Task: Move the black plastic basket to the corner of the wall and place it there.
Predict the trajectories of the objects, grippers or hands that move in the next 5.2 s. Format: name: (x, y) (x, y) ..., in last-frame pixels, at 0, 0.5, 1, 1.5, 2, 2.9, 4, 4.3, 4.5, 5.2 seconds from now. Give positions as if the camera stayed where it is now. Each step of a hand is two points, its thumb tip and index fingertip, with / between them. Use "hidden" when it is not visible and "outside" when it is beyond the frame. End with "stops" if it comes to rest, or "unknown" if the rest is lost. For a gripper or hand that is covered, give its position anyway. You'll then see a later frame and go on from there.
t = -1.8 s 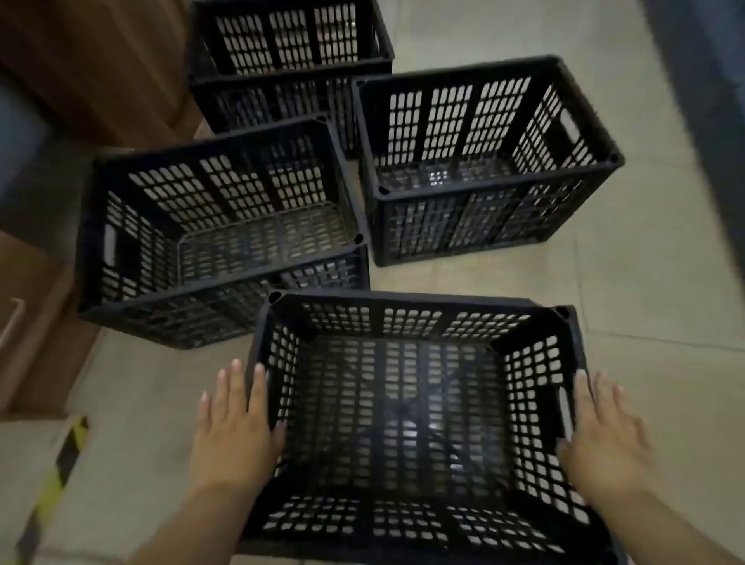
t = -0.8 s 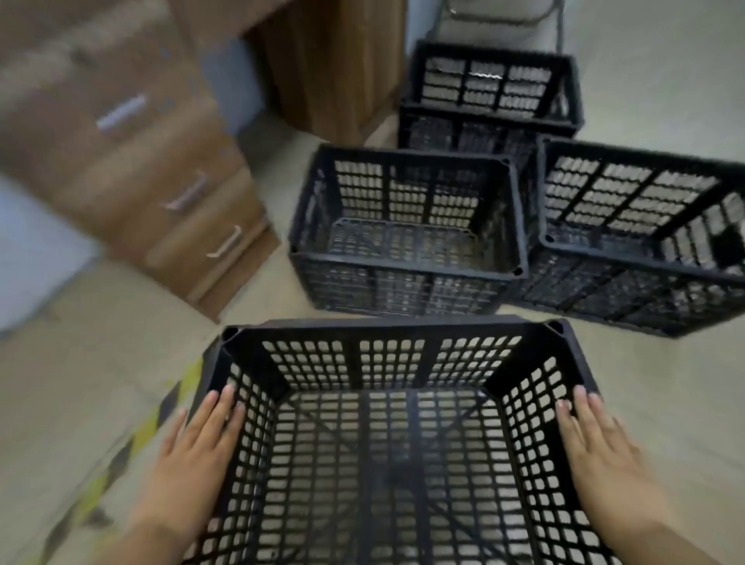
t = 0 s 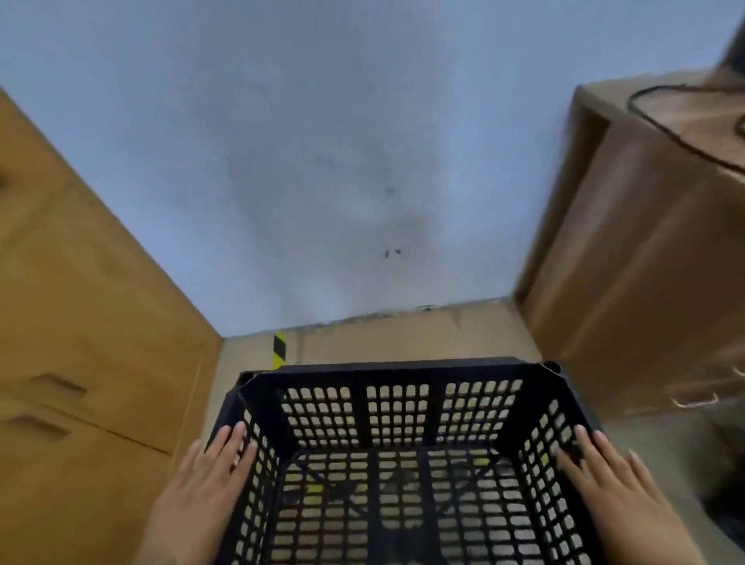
black plastic basket: (402, 478) (312, 357) (295, 347) (288, 352) (279, 346) stops
left hand: (212, 495)/(245, 436) (191, 376)/(209, 330) (208, 347)/(212, 310) (195, 349)/(200, 315) (254, 322)/(258, 302) outside outside outside outside outside
right hand: (572, 492)/(543, 427) (406, 347)/(400, 325) (361, 318)/(353, 289) (363, 345)/(355, 310) (376, 326)/(387, 284) unknown

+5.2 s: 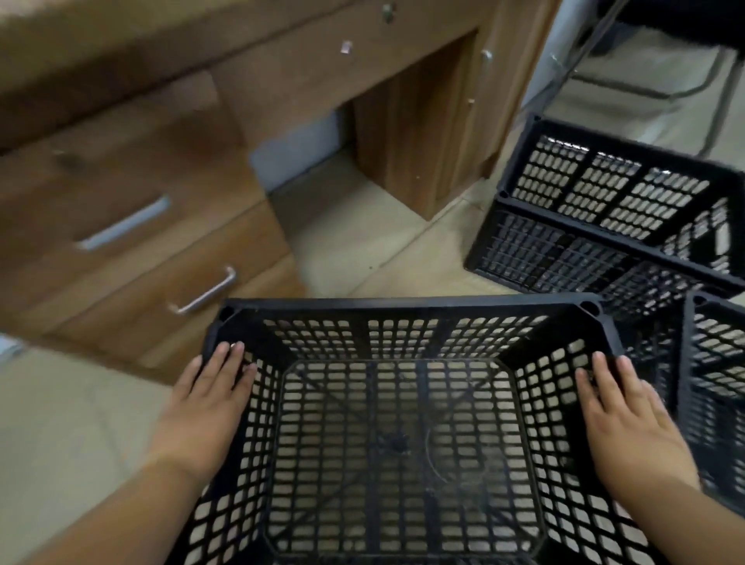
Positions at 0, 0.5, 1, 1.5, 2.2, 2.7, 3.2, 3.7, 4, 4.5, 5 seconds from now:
black plastic basket: (407, 431) outside outside outside outside (1, 390) stops
left hand: (238, 400)/(255, 347) outside outside outside outside outside outside outside outside outside (513, 512)/(538, 432)
right hand: (620, 452)/(586, 390) (323, 511)/(313, 441) outside outside (54, 299)/(38, 272) (65, 309)/(49, 286) (16, 295)/outside outside outside (63, 497)/(129, 381) outside

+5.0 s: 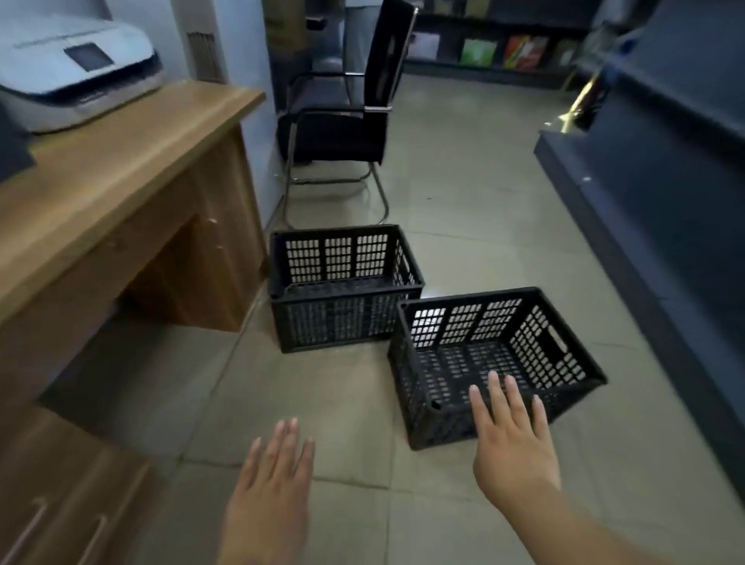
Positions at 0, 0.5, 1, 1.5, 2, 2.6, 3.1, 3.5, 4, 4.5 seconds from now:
black plastic basket: (489, 363) (489, 363) (489, 363) (481, 365) (478, 364) (420, 387) outside hidden hidden hidden
left hand: (293, 499)/(302, 450) (419, 346)/(419, 333) (431, 331)/(434, 300) (408, 351)/(414, 325) (396, 361)/(399, 335) (339, 465)/(335, 403) unknown
right hand: (486, 424)/(485, 370) (581, 338)/(578, 298) (559, 325)/(557, 296) (551, 328)/(541, 310) (549, 316)/(535, 297) (484, 296)/(455, 279) outside unknown

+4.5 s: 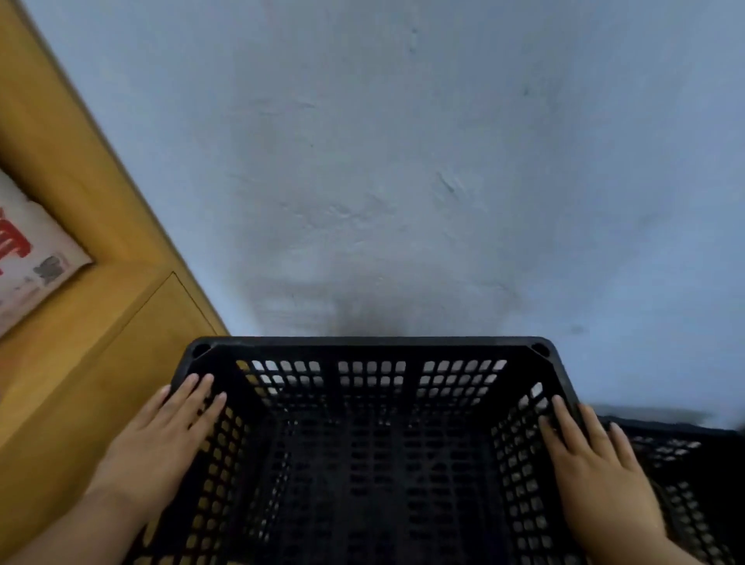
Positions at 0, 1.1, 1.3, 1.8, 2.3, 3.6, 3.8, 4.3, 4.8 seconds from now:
black plastic basket: (372, 460) (348, 422) (332, 421) stops
left hand: (186, 440)/(229, 384) (189, 401)/(239, 349) (231, 396)/(264, 344) (634, 526)/(685, 449) unknown
right hand: (559, 479)/(542, 436) (508, 457)/(495, 390) (492, 435)/(504, 383) outside unknown

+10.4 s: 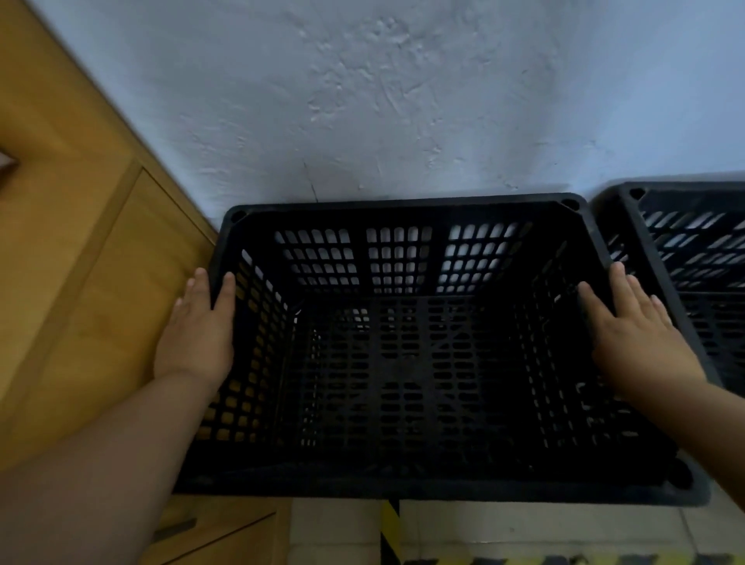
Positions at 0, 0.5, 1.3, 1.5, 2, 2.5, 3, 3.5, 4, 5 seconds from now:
black plastic basket: (413, 355) (426, 337) (445, 344) (438, 345) (435, 350) (434, 358) (437, 346) (435, 356) (424, 341) (566, 283)
left hand: (220, 334)/(221, 266) (228, 330)/(230, 261) (244, 331)/(250, 266) (245, 336)/(249, 270) (248, 334)/(249, 272) (246, 337)/(246, 276) (247, 333)/(245, 267) (243, 340)/(244, 274) (237, 348)/(239, 281) (661, 273)/(649, 197)
right hand: (608, 336)/(589, 271) (627, 320)/(596, 254) (642, 334)/(612, 269) (644, 335)/(613, 270) (645, 331)/(618, 267) (644, 345)/(624, 276) (638, 336)/(611, 270) (639, 336)/(618, 270) (635, 342)/(608, 283) outside

